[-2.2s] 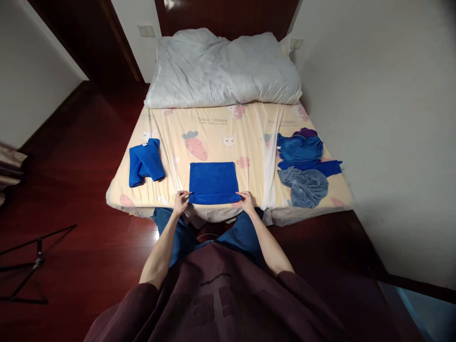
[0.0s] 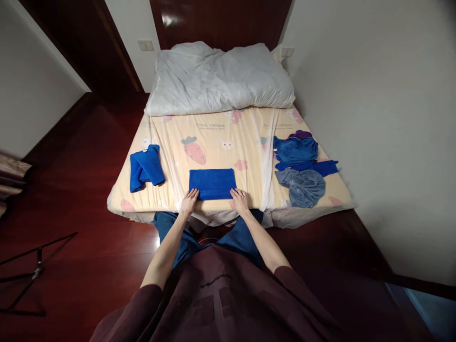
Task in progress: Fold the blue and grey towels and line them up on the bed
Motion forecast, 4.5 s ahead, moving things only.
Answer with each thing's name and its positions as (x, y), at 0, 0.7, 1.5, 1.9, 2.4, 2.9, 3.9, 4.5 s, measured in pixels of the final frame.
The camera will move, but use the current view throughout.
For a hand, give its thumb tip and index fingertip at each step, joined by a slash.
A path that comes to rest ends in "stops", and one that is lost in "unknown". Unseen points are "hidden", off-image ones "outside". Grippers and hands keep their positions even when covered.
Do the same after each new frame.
royal blue towel: (213, 183) (212, 189) (212, 192) stops
left hand: (194, 200)/(201, 191) (189, 201)/(191, 197) (188, 198)/(186, 198) (192, 202)/(193, 198) (196, 205)/(201, 195) (192, 205)/(199, 195) (189, 194)/(187, 193) (191, 193)/(188, 190)
right hand: (233, 199)/(228, 191) (237, 201)/(234, 196) (237, 196)/(239, 195) (235, 198)/(234, 195) (229, 203)/(224, 195) (233, 202)/(227, 193) (234, 190)/(235, 192) (232, 189)/(233, 186)

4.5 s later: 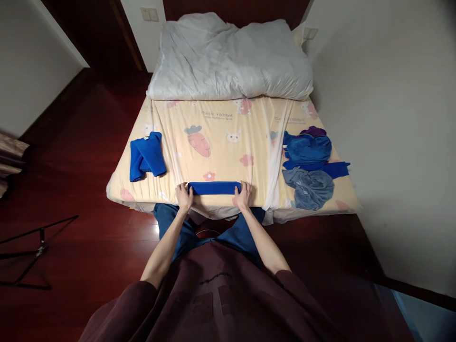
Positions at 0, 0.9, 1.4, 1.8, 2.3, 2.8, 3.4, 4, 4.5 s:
royal blue towel: (214, 188) (216, 187) (218, 187) (218, 186) (209, 175) (178, 160) (163, 159) (159, 163) (154, 161)
left hand: (192, 187)/(190, 183) (200, 193)/(199, 181) (198, 187)/(201, 185) (197, 188)/(200, 183) (193, 188)/(200, 180) (176, 178)/(173, 175) (162, 176)/(160, 175) (161, 180)/(158, 177) (200, 226)/(204, 225)
right hand: (236, 186)/(237, 182) (234, 194)/(234, 182) (239, 192)/(239, 195) (233, 183)/(236, 188) (214, 168)/(217, 165) (166, 154)/(166, 146) (149, 152)/(146, 143) (146, 155)/(141, 144) (206, 180)/(208, 176)

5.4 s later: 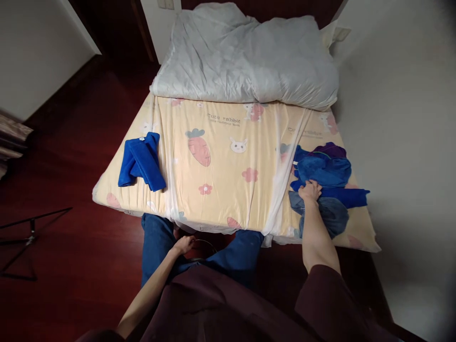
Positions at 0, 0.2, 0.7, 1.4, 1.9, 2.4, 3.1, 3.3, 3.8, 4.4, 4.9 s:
long lighter blue towel: (322, 169) (318, 174) (230, 216) (222, 223) (210, 224) (204, 236) (204, 212) (201, 212) (206, 211) (231, 162) (229, 189)
left hand: (193, 243)/(196, 243) (196, 243)/(199, 242) (189, 228)/(190, 219) (183, 237)/(177, 217) (181, 234)/(181, 229) (178, 228)/(173, 231) (150, 211)/(162, 204) (147, 211)/(160, 203) (135, 199)/(151, 192) (111, 142)/(125, 138) (130, 154)/(141, 152)
right hand: (302, 186)/(301, 182) (290, 188)/(285, 184) (192, 227)/(184, 226) (211, 236)/(211, 223) (233, 238)/(239, 240) (243, 224)/(249, 228) (259, 211)/(252, 205) (244, 219)/(238, 216) (276, 217)/(272, 213) (360, 171)/(357, 169) (354, 183)/(351, 183)

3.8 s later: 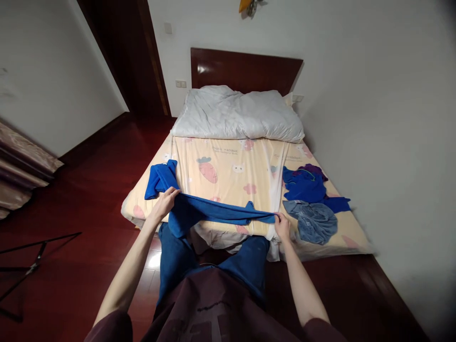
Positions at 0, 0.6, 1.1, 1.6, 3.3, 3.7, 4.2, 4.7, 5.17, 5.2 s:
long lighter blue towel: (219, 212) (237, 169) (237, 190) (238, 186) (236, 200) stops
left hand: (171, 195)/(182, 192) (169, 153)/(175, 153) (174, 163)/(179, 163) (179, 168)/(185, 169) (186, 214)/(189, 214) (186, 200)/(189, 198) (174, 200)/(179, 199) (195, 204)/(194, 196) (225, 199)/(224, 191) (227, 199)/(226, 190)
right hand: (277, 215)/(273, 213) (315, 165)/(315, 166) (315, 173)/(316, 176) (325, 183)/(324, 185) (286, 224)/(284, 224) (287, 232)/(282, 227) (284, 227)/(282, 221) (296, 210)/(297, 208) (239, 197)/(238, 191) (235, 197)/(235, 190)

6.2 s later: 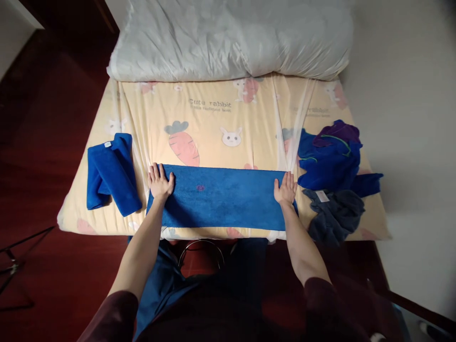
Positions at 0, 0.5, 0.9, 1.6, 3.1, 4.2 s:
left hand: (172, 174)/(160, 164) (211, 207)/(210, 192) (208, 211)/(207, 196) (164, 211)/(158, 198) (152, 254)/(152, 244) (153, 253)/(153, 244)
right hand: (279, 180)/(287, 173) (220, 203)/(222, 189) (221, 209)/(226, 195) (283, 215)/(294, 205) (260, 228)/(261, 231) (222, 231)/(223, 231)

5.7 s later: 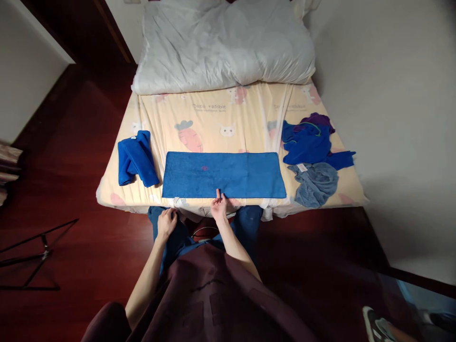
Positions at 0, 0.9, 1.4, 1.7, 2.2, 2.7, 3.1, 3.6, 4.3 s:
long lighter blue towel: (224, 175) (223, 175) (222, 174) (221, 175) (222, 174) (222, 174) (221, 168) (207, 138) (178, 137)
right hand: (222, 194)/(219, 191) (223, 193)/(220, 192) (223, 194)/(221, 192) (222, 195)/(220, 194) (223, 194)/(221, 193) (223, 194)/(219, 194) (239, 187)/(233, 189) (276, 103)/(276, 127) (243, 78)/(253, 85)

